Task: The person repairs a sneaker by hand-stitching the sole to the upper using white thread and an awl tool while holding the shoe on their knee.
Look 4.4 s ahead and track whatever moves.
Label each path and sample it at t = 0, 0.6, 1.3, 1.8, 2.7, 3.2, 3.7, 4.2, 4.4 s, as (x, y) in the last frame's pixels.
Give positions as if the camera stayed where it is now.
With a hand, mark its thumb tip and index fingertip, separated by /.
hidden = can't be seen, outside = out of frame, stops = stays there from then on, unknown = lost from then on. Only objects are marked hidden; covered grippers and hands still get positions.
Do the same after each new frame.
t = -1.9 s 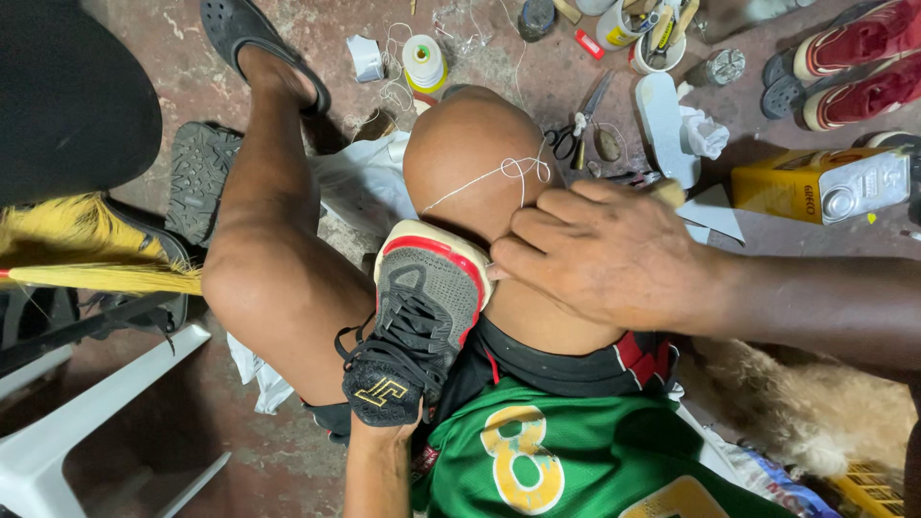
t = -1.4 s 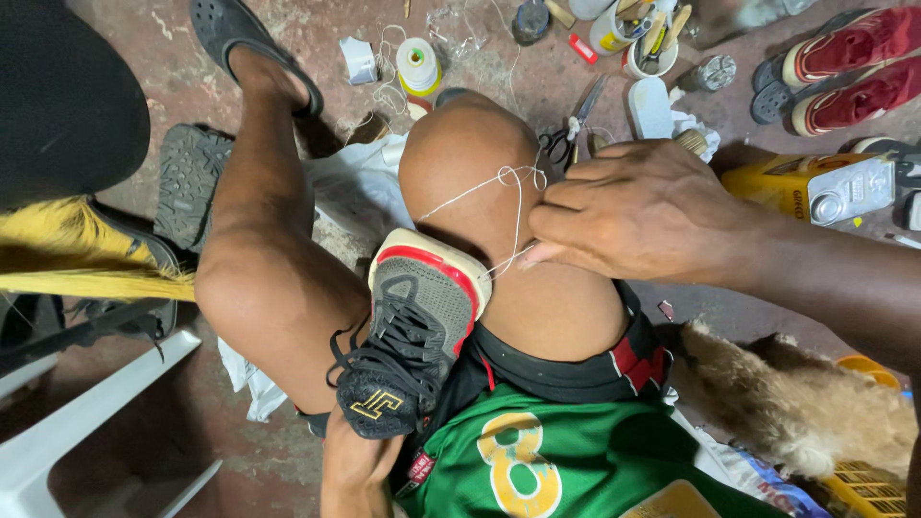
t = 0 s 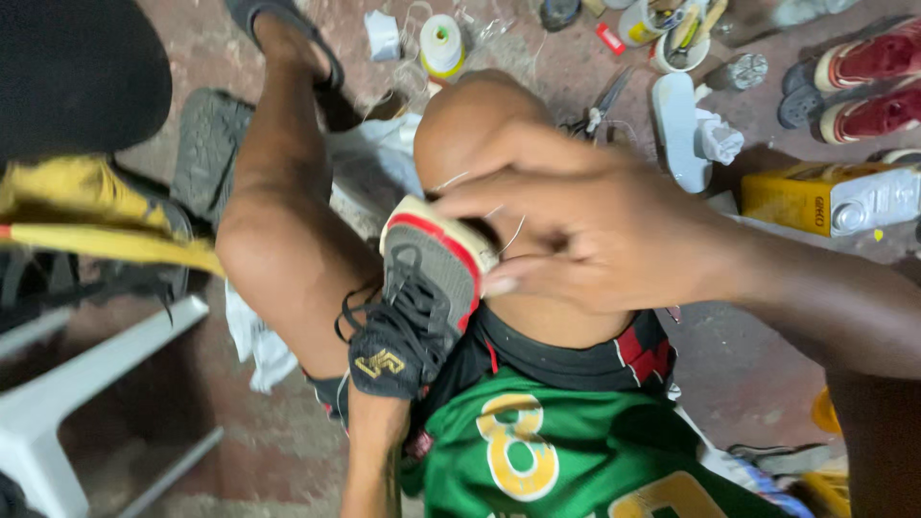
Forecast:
gray and black sneaker with red trim: (420, 295) (423, 308) (464, 292) (436, 270) (444, 261) (443, 268) (377, 313) (395, 281) (408, 293)
wooden-handled stitching awl: (554, 242) (498, 218) (582, 233) (565, 247) (577, 244) (559, 242) (529, 279) (483, 339) (483, 339)
white stitching thread: (497, 211) (509, 185) (524, 154) (526, 137) (526, 137) (526, 137) (481, 155) (409, 339) (413, 340)
left hand: (412, 370)/(413, 361) (294, 435)/(297, 469) (486, 283)/(437, 184) (475, 271)/(421, 187) (491, 275)/(432, 188) (491, 280)/(432, 193) (276, 312)/(254, 271) (390, 376)/(375, 369) (354, 398)/(356, 393)
right hand: (500, 290)/(459, 237) (440, 246)/(409, 230) (534, 231)/(532, 217) (540, 265)/(499, 234) (581, 287)/(509, 230) (565, 281)/(498, 235) (480, 329)/(465, 261) (382, 344)/(381, 322) (399, 330)/(403, 309)

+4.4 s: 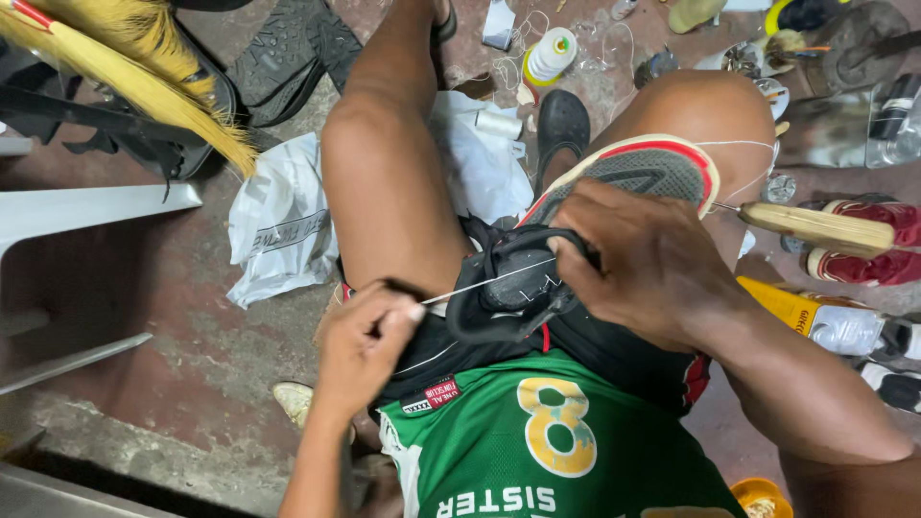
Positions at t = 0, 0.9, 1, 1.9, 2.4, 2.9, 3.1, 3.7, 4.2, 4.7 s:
gray and black sneaker with red trim: (590, 216) (596, 215) (593, 222) (561, 220) (557, 231) (560, 228) (555, 227) (578, 207) (553, 207) (496, 242)
wooden-handled stitching awl: (809, 224) (809, 224) (809, 224) (809, 224) (809, 224) (809, 224) (809, 224) (809, 224) (809, 224) (785, 228)
white stitching thread: (486, 282) (523, 281) (500, 289) (521, 263) (460, 274) (739, 104) (772, 89) (778, 91) (680, 115) (645, 120)
left hand: (411, 312)/(409, 309) (475, 310)/(471, 304) (430, 323)/(428, 315) (508, 277)/(500, 266) (410, 289)/(403, 286) (300, 319)/(280, 301) (420, 309)/(426, 273) (474, 299)/(480, 307) (501, 271)/(509, 250) (469, 298)/(478, 279)
right hand: (559, 247)/(569, 231) (572, 243)/(585, 230) (577, 237)/(587, 222) (558, 247)/(558, 230) (567, 245)/(571, 237) (566, 247)/(570, 237) (567, 246)/(571, 235) (563, 240)/(572, 228) (546, 278)/(552, 248) (691, 263)/(692, 231)

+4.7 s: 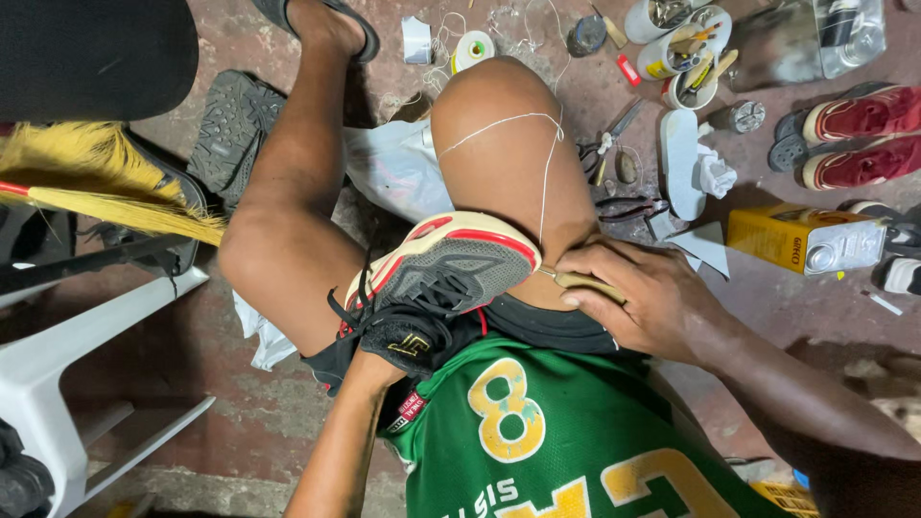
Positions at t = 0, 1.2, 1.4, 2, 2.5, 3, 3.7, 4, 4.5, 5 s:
gray and black sneaker with red trim: (443, 281) (479, 253) (482, 254) (478, 256) (475, 223) (441, 256) (426, 259) (424, 271) (419, 266) (420, 248)
wooden-handled stitching awl: (590, 285) (554, 277) (547, 278) (546, 286) (535, 267) (548, 258) (614, 200) (624, 195) (633, 198) (632, 220)
white stitching thread: (553, 124) (582, 110) (591, 107) (585, 111) (566, 111) (567, 130) (549, 142) (558, 148) (560, 165) (555, 192)
left hand: (431, 340)/(434, 321) (456, 315)/(464, 292) (464, 312)/(473, 286) (459, 302)/(471, 273) (461, 284)/(464, 253) (428, 293)/(432, 268) (417, 293)/(423, 275) (413, 298)/(419, 281) (347, 351)/(350, 332) (525, 242)/(518, 207)
right hand: (572, 296)/(566, 265) (552, 279)/(565, 245) (554, 277)/(562, 249) (554, 282)/(563, 254) (535, 268)/(535, 250) (510, 263)/(526, 239) (511, 245)/(537, 224) (522, 242)/(558, 218) (552, 239)/(586, 213) (541, 259)/(574, 229)

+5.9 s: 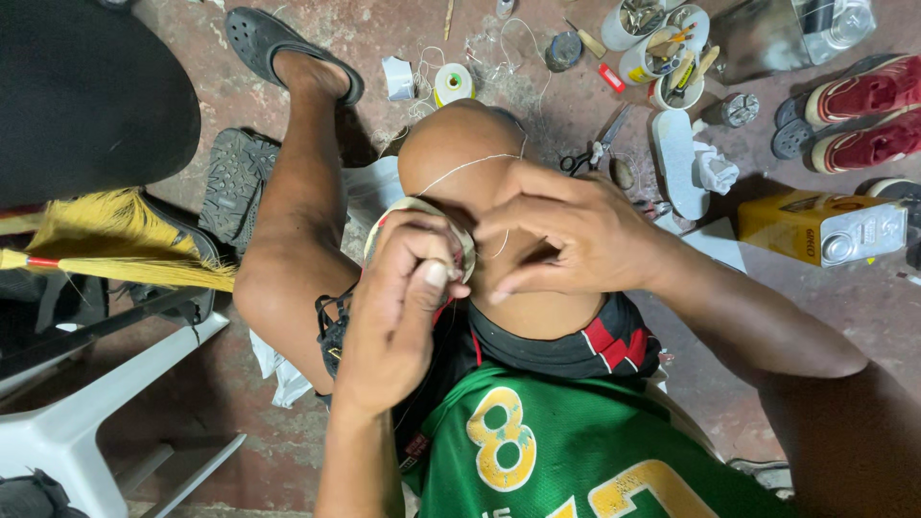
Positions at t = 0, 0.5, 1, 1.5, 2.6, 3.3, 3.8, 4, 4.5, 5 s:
gray and black sneaker with red trim: (389, 288) (381, 288) (378, 296) (378, 300) (401, 280) (405, 276) (400, 279) (399, 285) (394, 290) (392, 293)
wooden-handled stitching awl: (547, 252) (570, 253) (584, 197) hidden (513, 224) (508, 211) (499, 220) (496, 233) (493, 244) (486, 256)
white stitching thread: (504, 216) (494, 260) (488, 258) (510, 213) (486, 202) (516, 187) (487, 214) (487, 223) (477, 231) (467, 251)
left hand: (442, 260)/(448, 264) (430, 281)/(431, 226) (514, 290)/(454, 195) (514, 292)/(450, 199) (395, 383)/(339, 363) (308, 416)/(311, 425) (379, 354)/(373, 349) (375, 349)/(372, 361) (369, 348)/(377, 354) (358, 351)/(374, 357)
right hand: (501, 295)/(499, 240) (523, 274)/(529, 265) (510, 235)/(520, 222) unknown

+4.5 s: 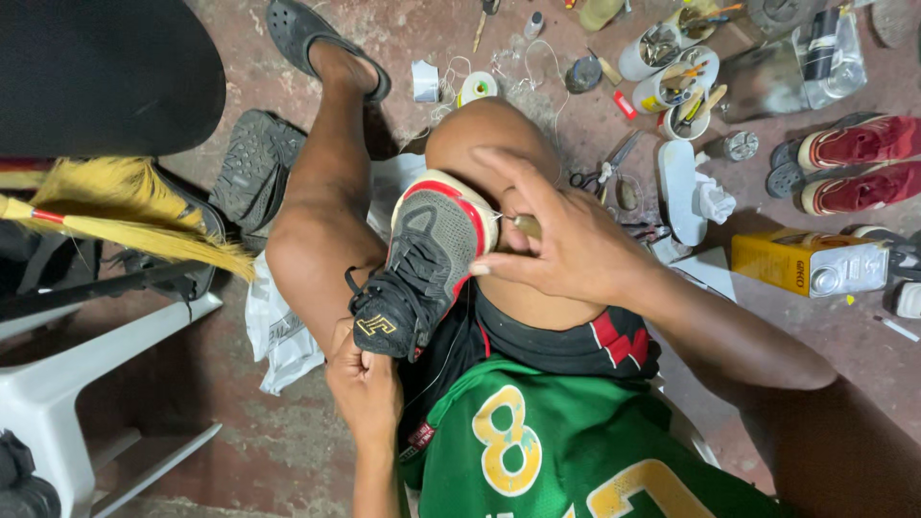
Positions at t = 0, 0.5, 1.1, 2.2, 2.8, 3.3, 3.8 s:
gray and black sneaker with red trim: (424, 262) (425, 262) (431, 264) (431, 277) (456, 244) (434, 273) (428, 282)
wooden-handled stitching awl: (525, 224) (520, 234) (534, 204) (520, 180) (530, 156) (532, 193) (525, 186)
white stitching thread: (504, 217) (503, 231) hidden hidden (357, 269) (318, 300) (304, 357)
left hand: (378, 329)/(386, 336) (368, 330)/(384, 337) (394, 338)/(398, 335) (349, 327)/(326, 310) (518, 246)/(440, 164) (368, 355)/(356, 358) (317, 389)/(319, 381)
right hand: (480, 266)/(483, 149) (480, 264)/(480, 169) (483, 217)/(497, 221) (474, 181)/(493, 199) (477, 157)/(497, 178) (463, 216)/(500, 191) (462, 212)/(494, 189)

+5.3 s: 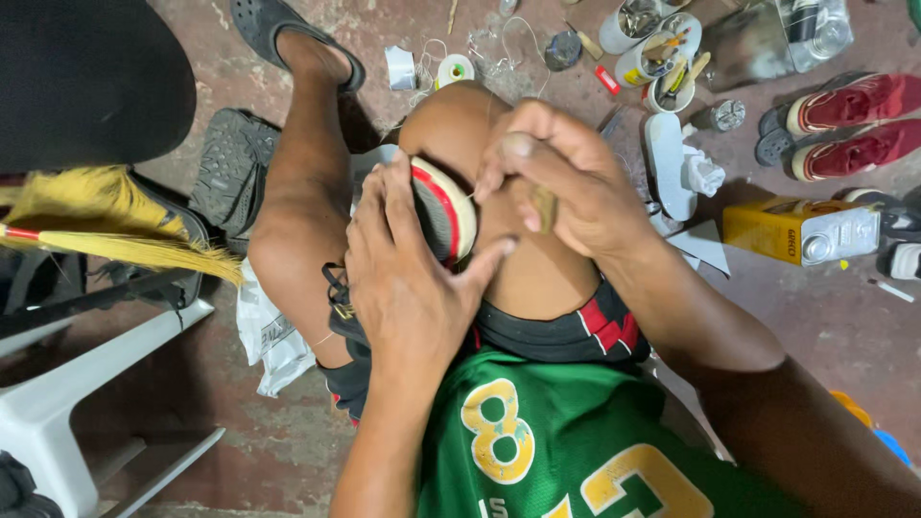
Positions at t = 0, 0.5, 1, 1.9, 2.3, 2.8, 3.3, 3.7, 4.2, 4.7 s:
gray and black sneaker with red trim: (424, 230) (412, 246) (413, 263) (442, 256) (464, 249) (464, 246) (466, 248) (460, 254) (455, 267) (436, 273)
wooden-handled stitching awl: (543, 201) (617, 232) (522, 269) (555, 261) (588, 247) (587, 242) (583, 233) (575, 229) (540, 221) (581, 266)
white stitching thread: (478, 187) (495, 198) (525, 175) (525, 175) (525, 175) (525, 175) (525, 175) (525, 175) (525, 175) hidden
left hand: (491, 251)/(391, 169) (472, 266)/(395, 165) (473, 277)/(394, 191) (499, 271)/(429, 183) (494, 259)/(460, 181) (503, 257)/(462, 185) (504, 254)/(460, 185) (500, 257)/(457, 192) (490, 271)/(443, 201) (354, 350)/(328, 320)
right hand: (528, 141)/(520, 157) (603, 207)/(577, 182) (511, 287)/(466, 251) (552, 282)/(504, 243) (590, 269)/(540, 230) (585, 263)/(544, 231) (572, 257)/(533, 229) (550, 250)/(530, 233) (513, 248)/(514, 229) (373, 399)/(376, 341)

